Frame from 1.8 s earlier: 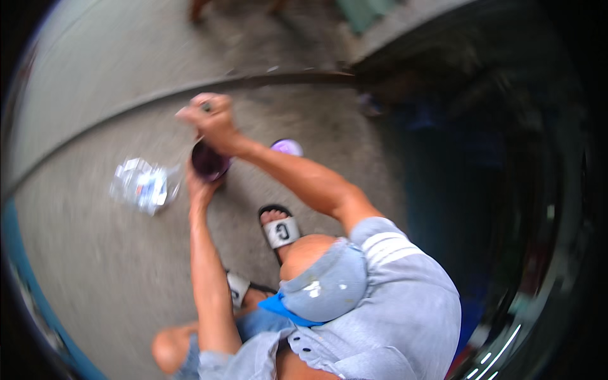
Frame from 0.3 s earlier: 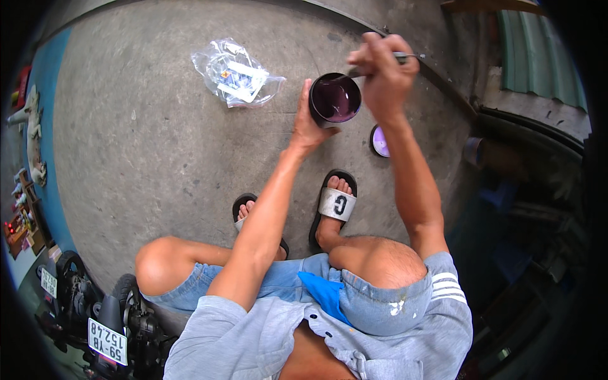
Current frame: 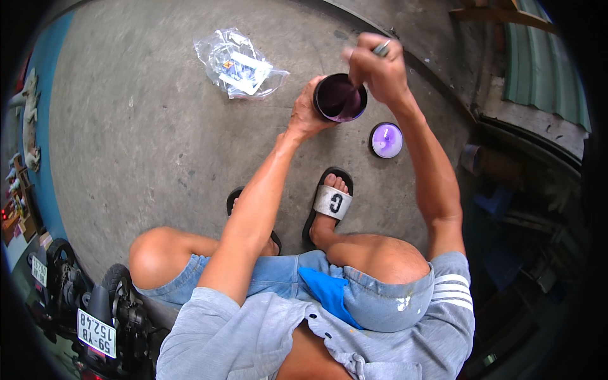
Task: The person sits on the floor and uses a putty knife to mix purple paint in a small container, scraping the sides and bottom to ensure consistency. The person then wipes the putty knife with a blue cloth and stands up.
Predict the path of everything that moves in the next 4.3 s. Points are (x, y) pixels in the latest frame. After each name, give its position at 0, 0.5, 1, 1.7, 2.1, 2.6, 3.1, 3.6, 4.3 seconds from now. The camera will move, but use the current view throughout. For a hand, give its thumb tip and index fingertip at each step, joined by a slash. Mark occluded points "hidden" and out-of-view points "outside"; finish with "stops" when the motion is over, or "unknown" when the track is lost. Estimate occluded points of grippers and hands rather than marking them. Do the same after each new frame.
black can of purple paint: (339, 98) (332, 100) (327, 99) (333, 95) (337, 95) (337, 97) (338, 97) (325, 109) (341, 95)
long metal putty knife: (358, 82) (363, 83) (366, 70) (360, 96) (359, 78) (368, 74) (366, 82) (348, 89) (375, 82)
left hand: (344, 118)/(327, 78) (337, 118)/(328, 78) (337, 121)/(330, 79) (346, 115)/(325, 77) (338, 116)/(328, 77) (335, 115)/(325, 77) (335, 114)/(329, 76) (329, 121)/(331, 83) (345, 110)/(324, 76)
right hand: (342, 53)/(359, 69) (340, 69)/(356, 88) (344, 50)/(349, 64) (338, 92)/(358, 102) (356, 53)/(360, 68) (352, 55)/(366, 71) (352, 62)/(363, 78) (324, 80)/(331, 86) (377, 53)/(376, 64)

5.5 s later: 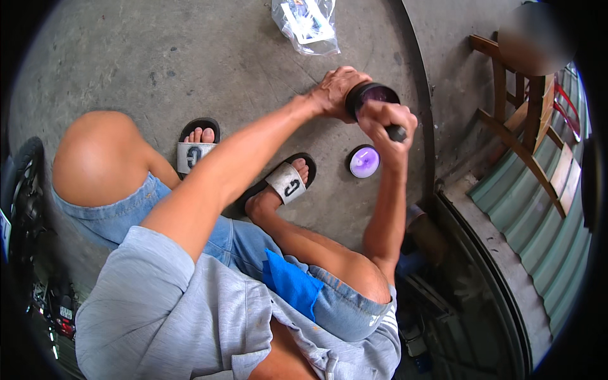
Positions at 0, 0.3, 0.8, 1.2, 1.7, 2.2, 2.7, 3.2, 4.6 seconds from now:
black can of purple paint: (371, 98) (373, 110) (373, 111) (373, 113) (373, 111) (374, 108) (374, 116) (375, 118) (373, 113)
long metal putty knife: (389, 125) (426, 117) (417, 121) (398, 129) (425, 120) (430, 133) (405, 128) (405, 135) (409, 135)
left hand: (357, 120)/(370, 79) (354, 126)/(367, 75) (355, 124)/(376, 87) (354, 123)/(375, 89) (350, 120)/(375, 85) (346, 114)/(371, 73) (353, 124)/(372, 86) (355, 124)/(373, 91) (295, 38)/(308, 72)
right hand: (366, 123)/(378, 130) (461, 118)/(454, 135) (438, 116)/(433, 129) (420, 111)/(417, 128) (455, 105)/(446, 126) (468, 134)/(462, 146) (402, 128)/(410, 133) (434, 120)/(427, 129) (450, 146)/(439, 160)

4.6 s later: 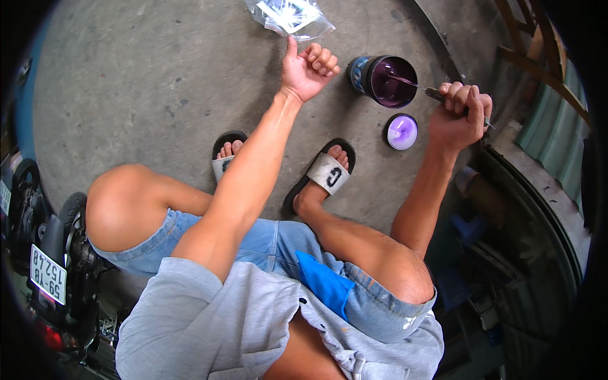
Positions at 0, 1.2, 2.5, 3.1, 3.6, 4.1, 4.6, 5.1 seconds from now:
long metal putty knife: (429, 91) (418, 108) (432, 91) (429, 76) (443, 86) (415, 94) (435, 78) (434, 73)
left hand: (284, 32)/(310, 61) (376, 108)/(368, 56) (375, 99)/(382, 55) (372, 95)/(379, 53) (363, 102)/(377, 50) (374, 97)/(379, 55) (370, 100)/(381, 60) (369, 100)/(372, 44)
right hand: (476, 91)/(469, 110) (420, 85)/(421, 104) (448, 79)/(445, 93) (447, 53)/(446, 73) (478, 73)/(477, 95) (435, 74)/(426, 87) (450, 60)/(450, 77) (459, 53)/(453, 64)

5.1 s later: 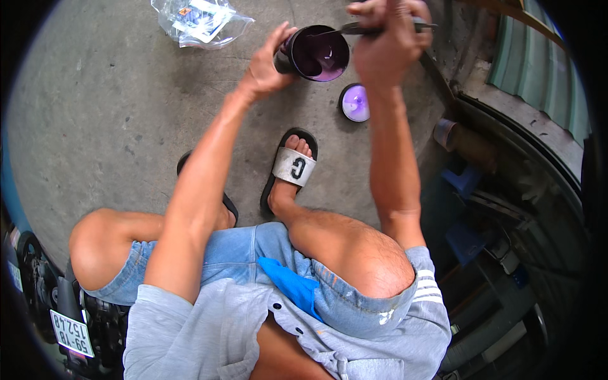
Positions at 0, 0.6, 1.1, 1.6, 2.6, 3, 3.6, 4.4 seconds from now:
black can of purple paint: (314, 53) (322, 57) stops
long metal putty knife: (352, 28) (352, 73) (353, 59) (356, 83) (389, 101) (368, 102) (402, 103) (392, 117)
left hand: (308, 80)/(294, 23) (319, 75)/(301, 32) (319, 75)/(300, 31) (320, 74)/(301, 31) (323, 70)/(305, 31) (322, 72)/(305, 31) stops
right hand: outside/(372, 11) (378, 88)/(390, 97) (393, 58)/(390, 56) (377, 111)/(376, 86) (440, 147)/(425, 114) (399, 134)/(388, 126) (446, 162)/(435, 146) (419, 179)/(422, 150)

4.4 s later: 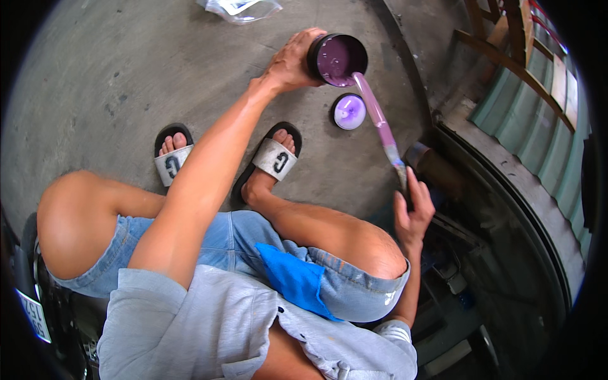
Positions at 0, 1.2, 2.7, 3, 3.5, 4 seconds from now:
long metal putty knife: (386, 134) (354, 125) (356, 131) (380, 140) (342, 80) (348, 113)
right hand: (398, 194)/(406, 170) (350, 168)/(361, 152) (363, 167)/(352, 179) (378, 176)/(366, 174) (332, 123)/(346, 105) (352, 165)/(358, 143)

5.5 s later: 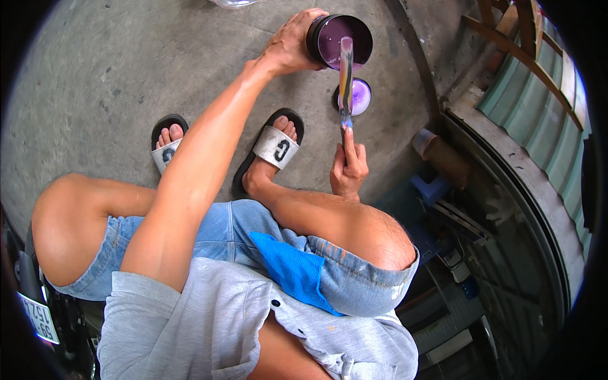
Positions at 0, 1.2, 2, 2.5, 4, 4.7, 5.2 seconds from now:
long metal putty knife: (346, 97) (344, 81) (352, 62) (345, 101) (418, 64) (374, 76) (386, 36)
right hand: (342, 148)/(350, 128) (338, 135)/(352, 114) (353, 103)/(336, 100) (354, 134)/(344, 148) (465, 96)/(471, 89) (399, 92)/(414, 109) (439, 28)/(430, 25)

